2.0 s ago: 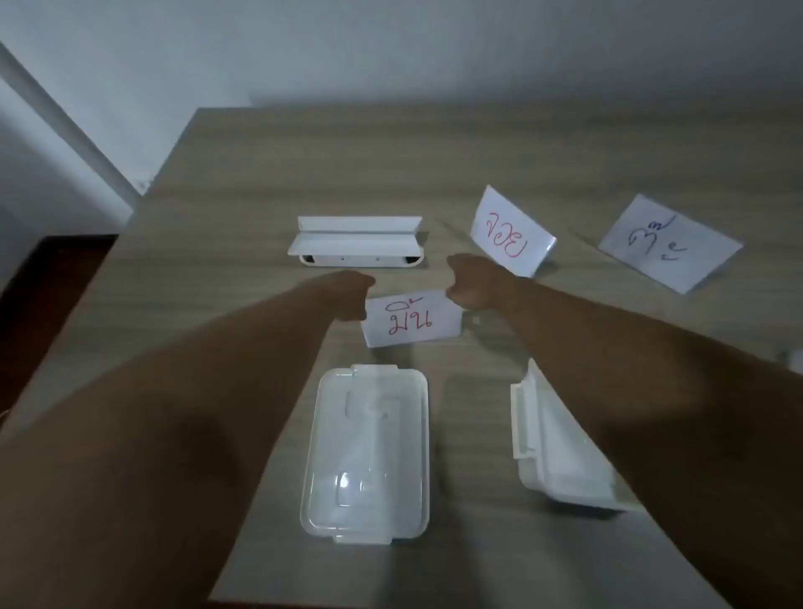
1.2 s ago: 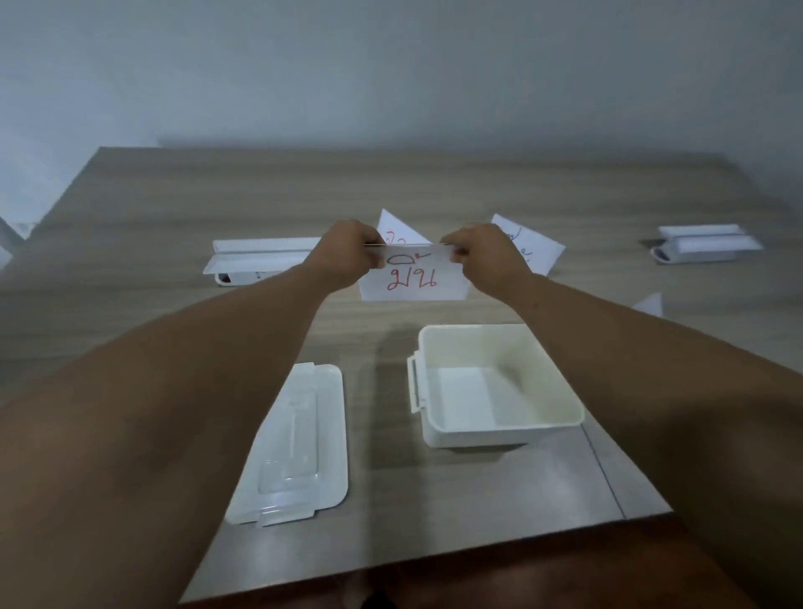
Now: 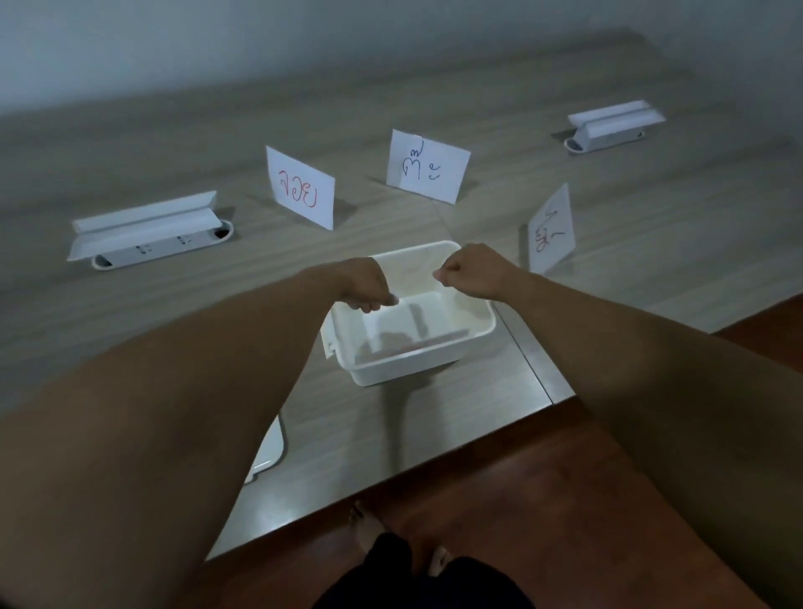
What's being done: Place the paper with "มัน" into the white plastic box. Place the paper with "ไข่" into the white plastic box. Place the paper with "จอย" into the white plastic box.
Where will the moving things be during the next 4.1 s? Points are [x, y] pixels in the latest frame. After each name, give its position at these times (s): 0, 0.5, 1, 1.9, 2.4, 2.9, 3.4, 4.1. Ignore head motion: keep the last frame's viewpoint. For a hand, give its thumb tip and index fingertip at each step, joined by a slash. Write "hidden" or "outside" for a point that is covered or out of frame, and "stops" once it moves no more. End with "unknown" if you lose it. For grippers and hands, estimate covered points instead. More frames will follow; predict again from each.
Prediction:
white card with red ไอซ์ (ไข่): [551, 231] [550, 220] [543, 235] [441, 189] [412, 305] [421, 337] stops
left hand: [397, 303]/[381, 309] [447, 217]/[437, 214] [504, 223]/[488, 211] [436, 176]/[403, 107] [379, 294]/[385, 286] [403, 333]/[386, 348] [379, 206]/[355, 237] [277, 166]/[274, 183]
right hand: [437, 272]/[459, 286] [552, 225]/[555, 244] [572, 225]/[578, 233] [518, 182]/[507, 181] [454, 282]/[443, 276] [453, 317]/[465, 327] [449, 200]/[448, 215] [330, 167]/[328, 160]

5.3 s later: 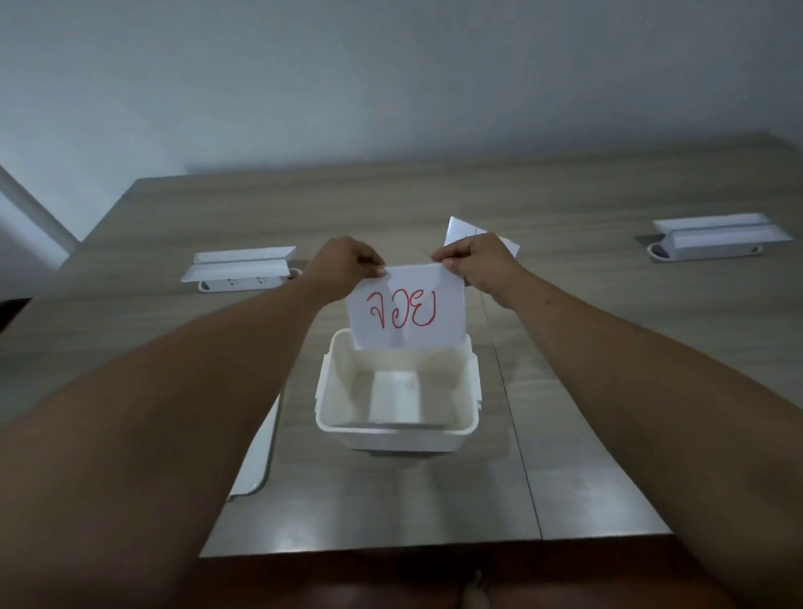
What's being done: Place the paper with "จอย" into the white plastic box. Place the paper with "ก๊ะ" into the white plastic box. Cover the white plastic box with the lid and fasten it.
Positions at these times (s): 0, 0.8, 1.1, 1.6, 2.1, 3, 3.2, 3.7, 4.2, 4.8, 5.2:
white card with red จอย: [406, 308] [398, 421] [392, 423] [392, 423] [392, 423] [392, 423] [392, 423] hidden hidden hidden hidden
white card with blue ต๊ะ (ก๊ะ): [473, 234] [473, 234] [473, 234] [473, 234] [474, 250] [425, 279] [409, 304] [405, 389] [406, 405] stops
white plastic box lid: [257, 455] [257, 455] [257, 455] [257, 455] [257, 455] [257, 455] [257, 455] [257, 455] [257, 455] [257, 455] [259, 425]
left hand: [382, 273]/[380, 267] [362, 416]/[365, 414] [382, 354]/[381, 359] [448, 267]/[436, 257] [455, 262]/[442, 252] [382, 245]/[384, 234] [359, 284]/[365, 283] [344, 391]/[357, 393] [328, 359]/[326, 380] [175, 389]/[181, 396] [164, 447]/[160, 445]
right hand: [448, 265]/[436, 259] [418, 411]/[416, 410] [452, 359]/[450, 360] [528, 267]/[519, 265] [508, 247]/[507, 241] [474, 256]/[464, 248] [455, 301]/[443, 293] [429, 391]/[423, 387] [408, 350]/[408, 343] [270, 361]/[272, 358] [259, 419]/[265, 419]

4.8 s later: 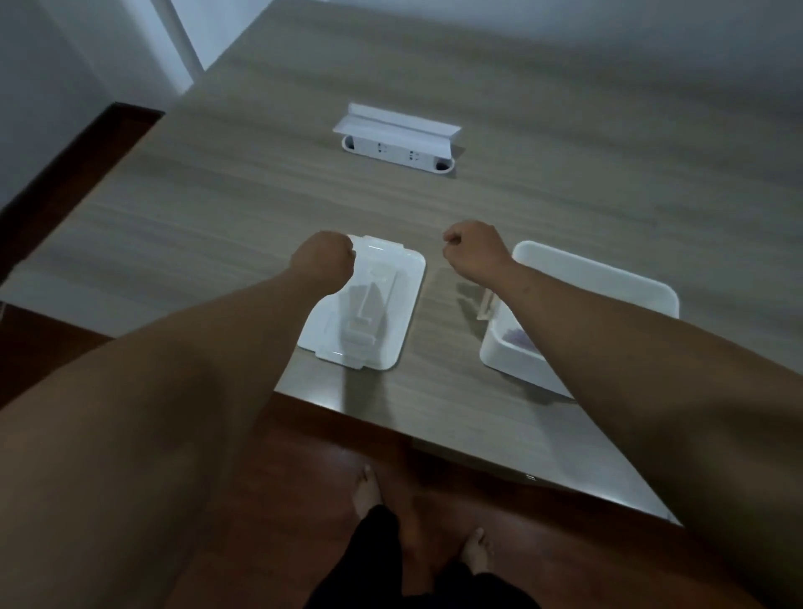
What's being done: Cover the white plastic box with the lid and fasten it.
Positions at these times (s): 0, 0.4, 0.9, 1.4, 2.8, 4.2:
white plastic box lid: [365, 303] [353, 297] [368, 242] [609, 206] [608, 317] [609, 306]
left hand: [345, 248]/[342, 257] [307, 300]/[299, 296] [306, 243]/[313, 242] [472, 246]/[502, 200] [518, 283]/[496, 280] [546, 270]/[509, 242]
right hand: [451, 251]/[446, 248] [406, 305]/[408, 307] [423, 249]/[422, 249] [641, 242]/[639, 229] [670, 335]/[666, 322] [672, 321]/[657, 319]

